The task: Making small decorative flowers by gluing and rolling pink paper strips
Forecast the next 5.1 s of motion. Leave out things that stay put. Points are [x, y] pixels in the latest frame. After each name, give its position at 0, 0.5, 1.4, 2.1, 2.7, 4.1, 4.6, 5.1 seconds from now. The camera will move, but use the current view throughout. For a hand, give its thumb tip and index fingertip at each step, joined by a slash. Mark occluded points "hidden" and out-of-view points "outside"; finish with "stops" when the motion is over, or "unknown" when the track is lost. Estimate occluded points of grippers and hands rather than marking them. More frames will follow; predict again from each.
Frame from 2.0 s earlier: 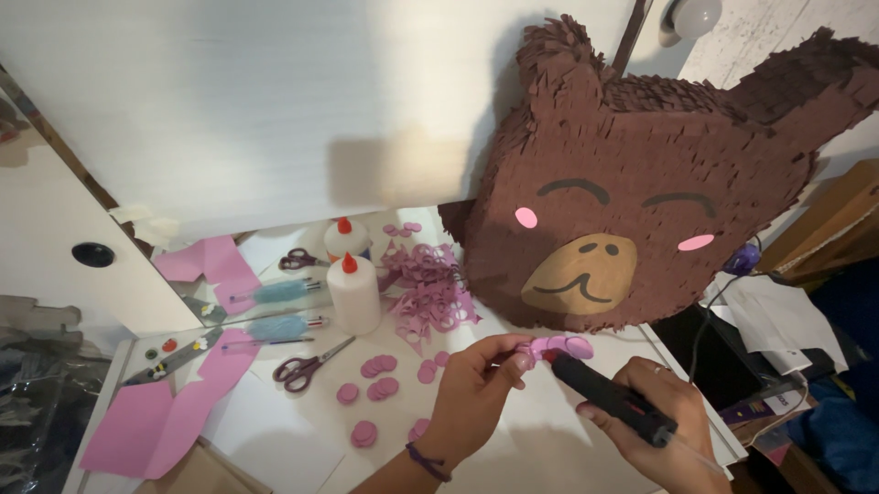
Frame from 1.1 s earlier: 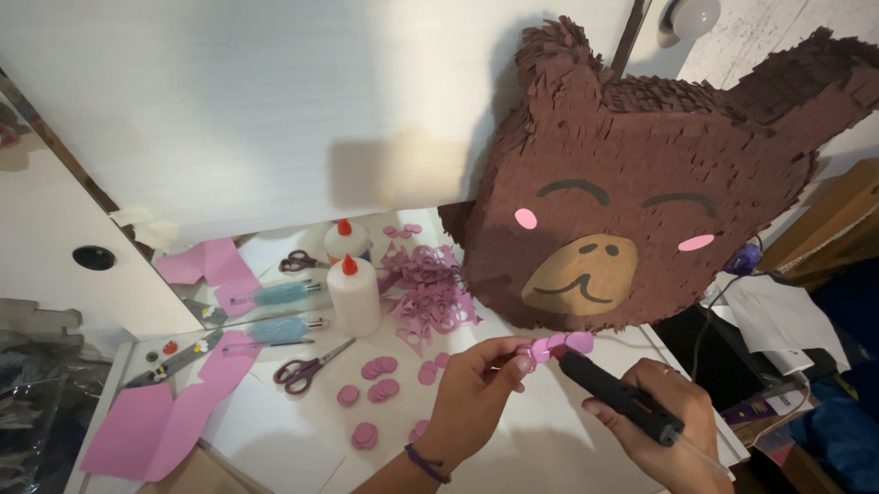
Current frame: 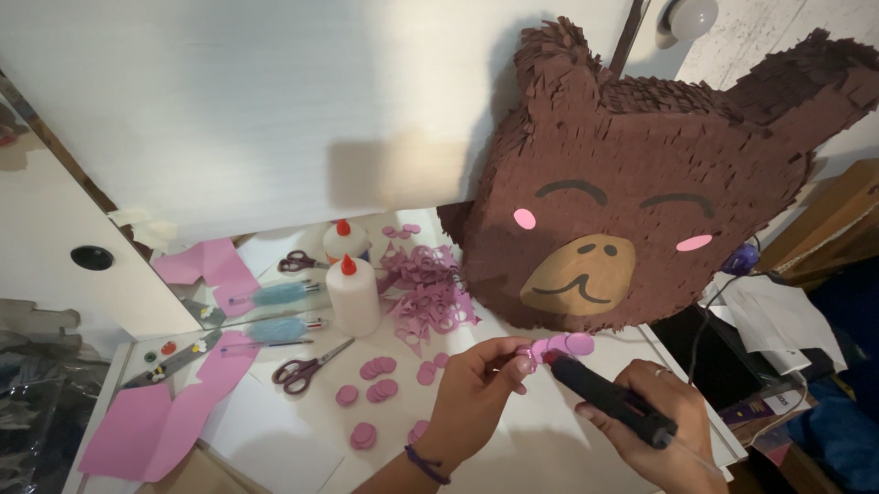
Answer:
black hot glue gun: [613, 399] [615, 399] [620, 397] [620, 389] [570, 399] [539, 414] stops
pink paper flower strip: [555, 346] [555, 346] [549, 345] [542, 335] [533, 325] [529, 342] [528, 342] [528, 350]
left hand: [528, 359]/[539, 351] [526, 360]/[537, 352] [526, 360]/[536, 349] [515, 344]/[524, 335] [507, 339]/[515, 328] [508, 344]/[511, 328] [512, 345]/[512, 336] [517, 361]/[509, 343]
right hand: [583, 407]/[621, 408] [584, 406]/[620, 407] [590, 404]/[627, 406] [595, 397]/[610, 366] [578, 427]/[576, 380] [543, 350]/[536, 333] [540, 351]/[535, 349] [538, 355]/[525, 354]

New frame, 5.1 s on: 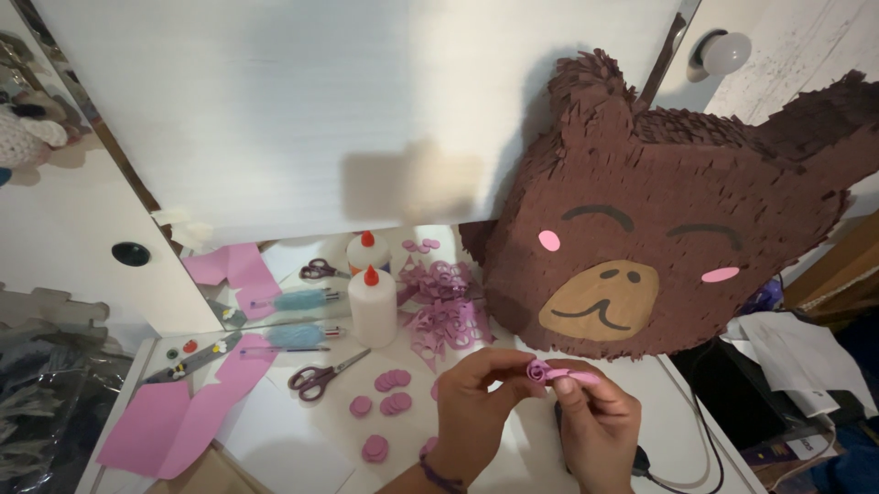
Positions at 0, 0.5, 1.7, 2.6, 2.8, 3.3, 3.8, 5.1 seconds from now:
pink paper flower strip: [552, 373] [548, 369] [548, 383] [550, 381] [549, 378] [539, 363] stops
left hand: [541, 384]/[534, 365] [541, 375]/[537, 363] [551, 392]/[537, 378] [545, 381]/[542, 365] [549, 385]/[541, 367] [536, 377]/[527, 359] [522, 360]/[527, 374] [517, 365]/[524, 379]
right hand: [562, 379]/[548, 377] [557, 376]/[548, 374] [552, 388]/[543, 370] [557, 379]/[549, 369] [555, 379]/[551, 369] [540, 389]/[568, 347] [541, 378]/[536, 367] [542, 374]/[544, 376]

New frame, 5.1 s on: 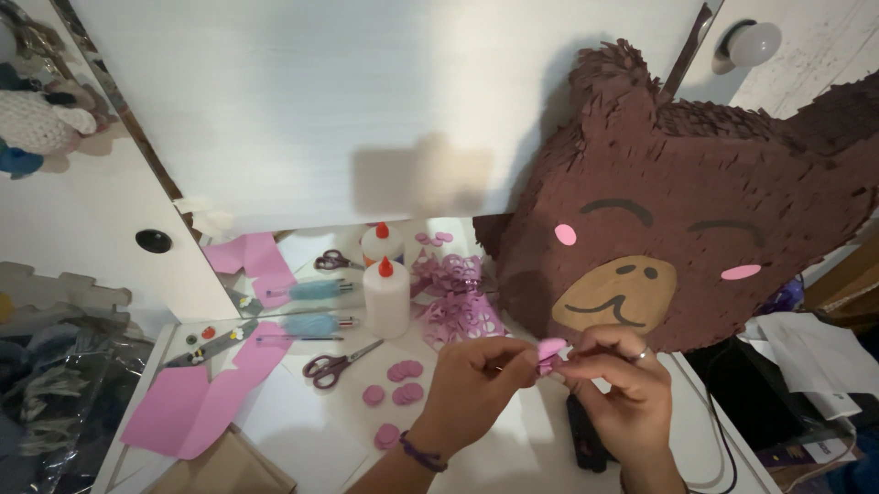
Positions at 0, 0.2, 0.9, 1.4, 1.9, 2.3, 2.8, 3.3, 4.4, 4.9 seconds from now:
black hot glue gun: [584, 432] [584, 432] [584, 432] [584, 432] [584, 432] [584, 432] [584, 432] [595, 421] [684, 431] [676, 425]
pink paper flower strip: [551, 355] [552, 360] [558, 358] [566, 361] [573, 381] [578, 388] [562, 360] [563, 368] [576, 371] [579, 374]
left hand: [532, 357]/[539, 370] [560, 386]/[552, 364] [551, 369]/[548, 367] [561, 378]/[552, 354] [572, 395]/[559, 365] [580, 398]/[571, 374] [556, 374]/[553, 348] [558, 380]/[558, 354] [571, 381]/[570, 370] [572, 383]/[572, 372]
right hand: [558, 367]/[559, 368] [560, 365]/[558, 365] [560, 373]/[610, 308] [572, 373]/[612, 320] [582, 388]/[601, 339] [584, 392]/[602, 346] [593, 394]/[594, 362] [610, 454]/[597, 406] [624, 440]/[645, 418] [612, 428]/[653, 424]

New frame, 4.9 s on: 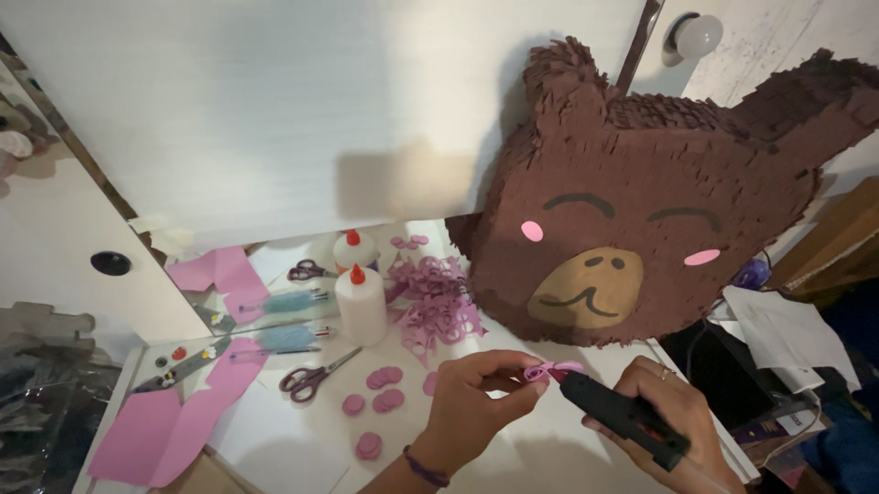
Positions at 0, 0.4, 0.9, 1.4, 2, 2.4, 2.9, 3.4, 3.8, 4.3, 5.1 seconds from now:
black hot glue gun: [624, 419] [630, 419] [636, 418] [642, 414] [643, 415] [644, 414] [637, 417] [640, 409] [647, 407] [643, 403] [633, 399]
right hand: [584, 421]/[623, 414] [586, 419]/[635, 416] [593, 415]/[645, 412] [595, 409]/[647, 414] [596, 407]/[652, 413] [603, 406]/[649, 410] [596, 411]/[641, 408] [597, 400]/[649, 411] [604, 401]/[658, 408] [604, 398]/[656, 405] [600, 403]/[636, 402]

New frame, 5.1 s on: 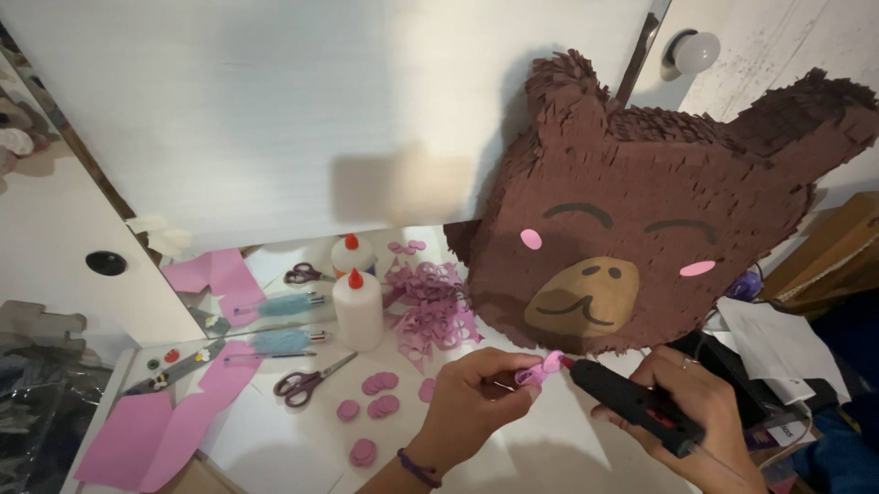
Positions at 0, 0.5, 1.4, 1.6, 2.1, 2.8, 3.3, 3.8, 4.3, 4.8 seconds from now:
black hot glue gun: [635, 405] [624, 416] [630, 412] [625, 415] [625, 416] [635, 412] [647, 403] [664, 390] [636, 412] [649, 361]
right hand: [597, 410]/[632, 409] [583, 421]/[637, 412] [589, 419]/[644, 408] [585, 421]/[635, 410] [586, 426]/[635, 412] [595, 415]/[650, 409] [605, 403]/[657, 401] [612, 406]/[653, 378] [619, 399]/[629, 390] [651, 391]/[674, 329]

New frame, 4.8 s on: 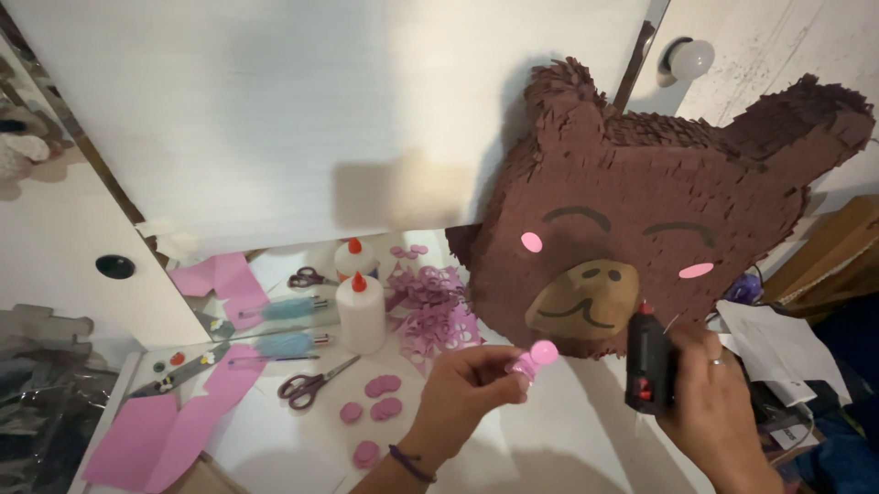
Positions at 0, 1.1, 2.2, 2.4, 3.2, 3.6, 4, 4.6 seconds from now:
black hot glue gun: [648, 361] [561, 433] [561, 433] [561, 433] hidden hidden hidden hidden
pink paper flower strip: [534, 361] [521, 355] [518, 356] [515, 357] [515, 364] [514, 365] [513, 363] [506, 359]
left hand: [525, 385]/[530, 359] [516, 378]/[513, 343] [510, 369]/[506, 342] [509, 368]/[505, 342] [510, 379]/[509, 344] [510, 371]/[505, 353] [514, 382]/[511, 346] [504, 363]/[508, 346]
right hand: [652, 392]/[673, 330] [579, 384]/[561, 354] [539, 363]/[533, 351] [535, 362]/[523, 353] [530, 368]/[523, 357] [527, 370]/[518, 358] [529, 367]/[525, 356] [528, 360]/[510, 354]

